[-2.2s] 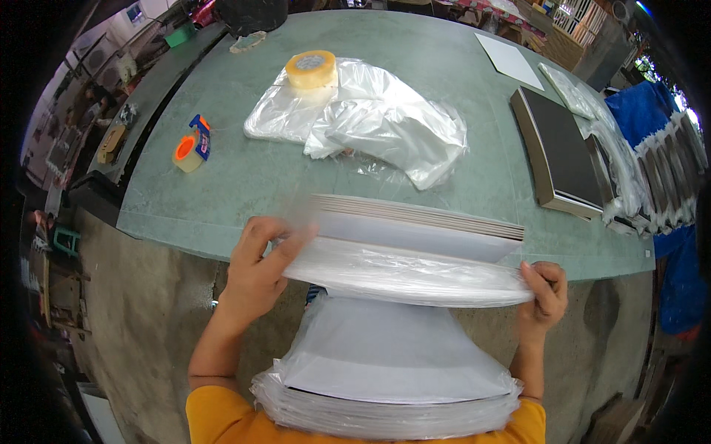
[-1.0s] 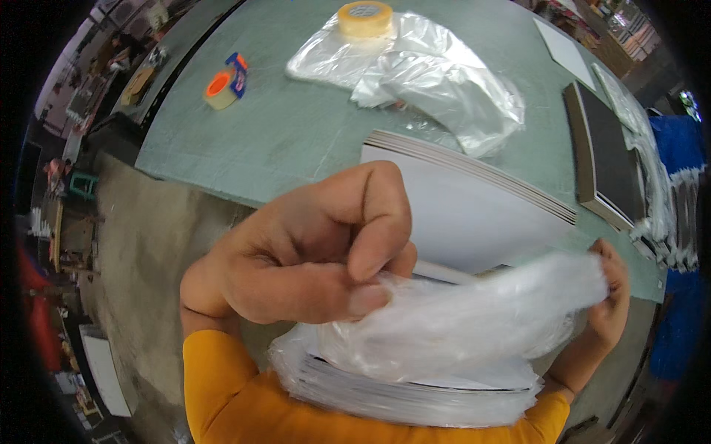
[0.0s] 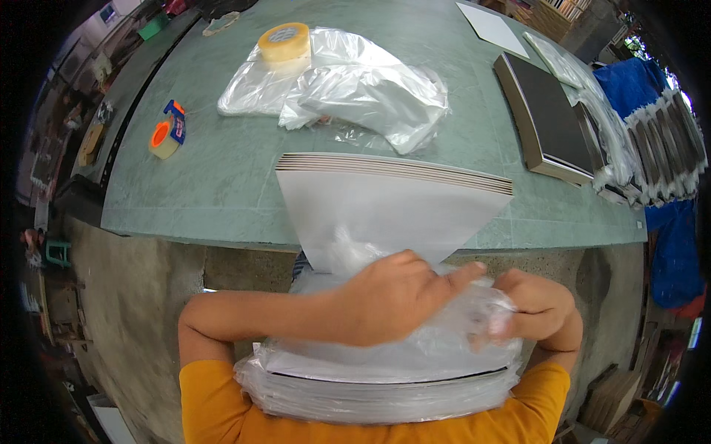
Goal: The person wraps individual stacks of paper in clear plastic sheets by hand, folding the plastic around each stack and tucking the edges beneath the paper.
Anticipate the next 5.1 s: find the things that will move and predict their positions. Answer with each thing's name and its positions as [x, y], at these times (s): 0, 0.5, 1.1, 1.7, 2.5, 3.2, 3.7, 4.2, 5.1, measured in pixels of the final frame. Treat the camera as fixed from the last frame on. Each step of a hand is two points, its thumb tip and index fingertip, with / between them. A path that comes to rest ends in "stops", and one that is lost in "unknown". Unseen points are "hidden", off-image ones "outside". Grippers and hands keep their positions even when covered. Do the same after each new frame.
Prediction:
black and white paper board: [389, 216] [389, 216] [389, 216] [379, 218] [386, 297] [379, 347] [372, 331] [373, 324] [369, 328]
clear plastic bag: [450, 311] [431, 275] [400, 256] [384, 228] [386, 298] [379, 347] [373, 332] [373, 325] [369, 330]
clear plastic bag: hidden hidden hidden hidden hidden hidden [387, 101] [386, 70] [233, 194]
left hand: [418, 312]/[440, 291] [341, 335]/[341, 325] [292, 277]/[295, 274] [263, 209]/[279, 156] [314, 274]/[310, 276] [325, 289]/[334, 284] [366, 114]/[367, 98] [371, 34]/[369, 39] [291, 265]/[296, 246]
right hand: [499, 330]/[494, 335] [492, 281]/[487, 266] [483, 295]/[493, 292] [520, 229]/[514, 185] [431, 281]/[429, 279] [397, 290]/[390, 286] [394, 289]/[388, 285] [394, 287]/[388, 284] [397, 294]/[391, 287]

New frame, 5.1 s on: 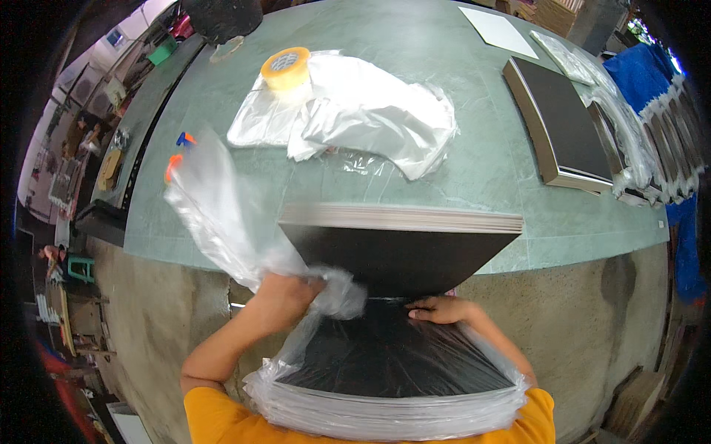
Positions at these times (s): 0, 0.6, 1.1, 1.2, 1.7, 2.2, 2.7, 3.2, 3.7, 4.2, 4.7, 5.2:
black and white paper board: [383, 353] [384, 372] stops
black and white paper board: [394, 259] [394, 259] [394, 259] [394, 259] [394, 259] [394, 259] [394, 259] [394, 259] [394, 259] [394, 259] [394, 259] [376, 270]
clear plastic bag: [383, 355] [384, 375] stops
clear plastic bag: [244, 233] [356, 264] [357, 252] [354, 254] [364, 248] [399, 285] [387, 320] [368, 273] [407, 296] [408, 335] [412, 309] [368, 263]
clear plastic bag: hidden hidden hidden hidden hidden hidden hidden hidden hidden [310, 290] [260, 277] [261, 309]
left hand: [304, 298]/[308, 279] [303, 223]/[322, 206] [297, 228]/[295, 201] [264, 237]/[254, 214] [400, 293]/[399, 270] [165, 254]/[164, 249] [393, 304]/[380, 302] [298, 253]/[291, 245] [388, 292]/[389, 292] [333, 365]/[347, 355] [324, 347]/[320, 335] [255, 241]/[253, 206]
right hand: [412, 318]/[407, 310] [416, 330]/[396, 304] [405, 289]/[403, 291] [414, 282]/[415, 285] [414, 270]/[414, 277] [511, 270]/[499, 271] [430, 298]/[427, 303] [432, 313]/[431, 319] [395, 358]/[389, 345] [450, 344]/[472, 337] [466, 320]/[471, 296] [512, 266]/[512, 237]

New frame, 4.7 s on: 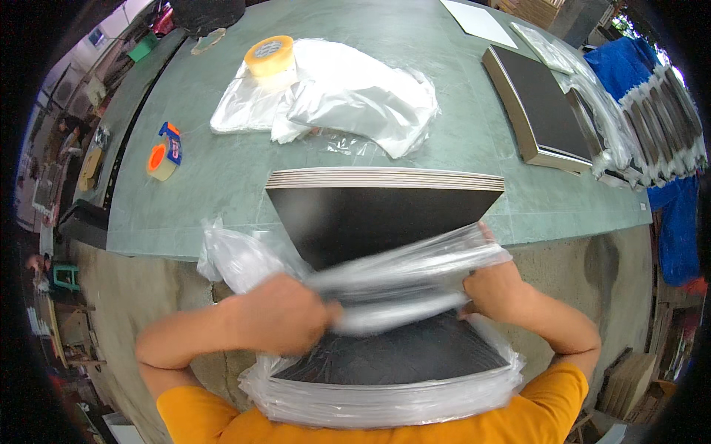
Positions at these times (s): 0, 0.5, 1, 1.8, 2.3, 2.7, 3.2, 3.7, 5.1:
black and white paper board: [380, 219] [361, 243] [379, 289] [378, 332] [392, 279] [363, 325] [383, 350] stops
clear plastic bag: [400, 283] [349, 234] [371, 285] [378, 334] [392, 282] [362, 329] [383, 354] stops
clear plastic bag: [244, 258] [248, 290] [222, 271] [230, 290] [262, 302] [249, 282] [311, 268] [344, 240] [349, 232]
left hand: [315, 327]/[309, 315] [239, 221]/[237, 182] [253, 284]/[261, 257] [292, 302]/[290, 303] [310, 284]/[311, 281] [300, 357]/[327, 362] [416, 295]/[433, 252] [309, 201]/[297, 188] [386, 303]/[383, 292]
right hand: [454, 292]/[458, 267] [497, 230]/[495, 199] [518, 275]/[522, 259] [455, 284]/[449, 282] [432, 275]/[433, 269] [477, 340]/[437, 349] [378, 311]/[362, 289] [409, 325]/[389, 292] [420, 283]/[408, 287]

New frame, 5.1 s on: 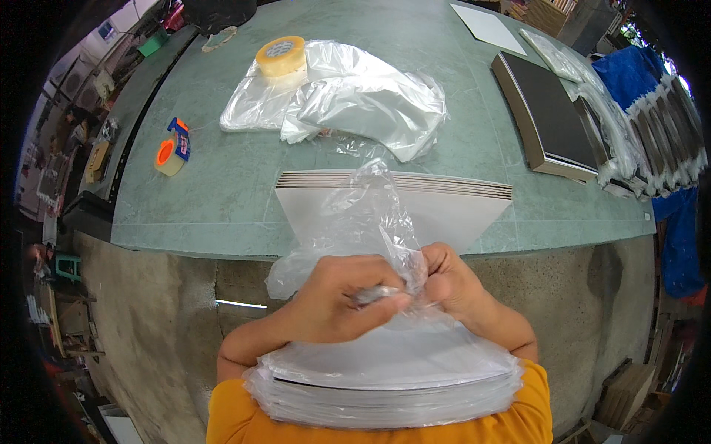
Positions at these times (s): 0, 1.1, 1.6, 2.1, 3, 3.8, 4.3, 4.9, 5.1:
black and white paper board: [400, 216] [400, 216] [400, 216] [385, 235] [387, 300] [387, 347] stops
clear plastic bag: [361, 233] [418, 304] [418, 288] [360, 253] [387, 303] [387, 350] stops
clear plastic bag: hidden hidden [280, 275] [261, 294] [281, 314] [264, 270] [378, 277] [381, 262] [366, 250]
left hand: [393, 305]/[391, 294] [354, 299]/[369, 298] [325, 332]/[324, 323] [249, 240]/[240, 234] [313, 284]/[317, 281] [369, 296]/[370, 293] [372, 255]/[374, 222] [349, 247]/[340, 224] [403, 292]/[389, 284]
right hand: [429, 287]/[415, 290] [472, 356]/[459, 355] [471, 275]/[470, 262] [517, 243]/[513, 231] [445, 286]/[444, 282] [403, 302]/[403, 291] [391, 290]/[386, 275] [430, 273]/[427, 266] [422, 273]/[415, 272]

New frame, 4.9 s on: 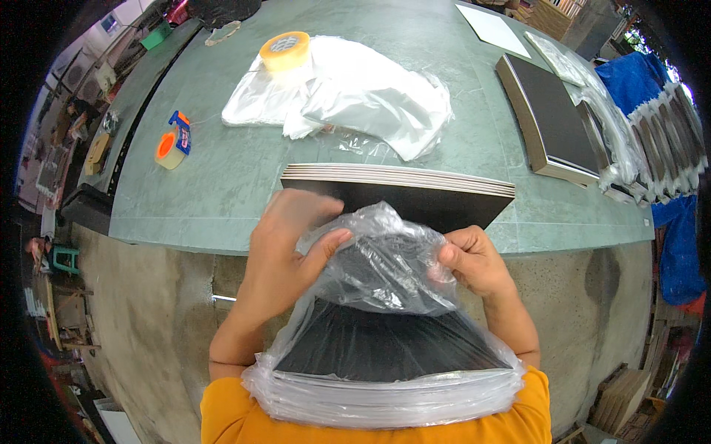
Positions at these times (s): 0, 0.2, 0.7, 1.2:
clear plastic bag: [383, 261] [368, 248] [375, 259] [392, 296]
left hand: [351, 244]/[342, 221] [406, 291]/[392, 283] [408, 326]/[398, 302] [391, 293]/[394, 285]
right hand: [433, 273]/[430, 266] [426, 273]/[418, 271] [462, 290]/[460, 269] [432, 331]/[419, 338]

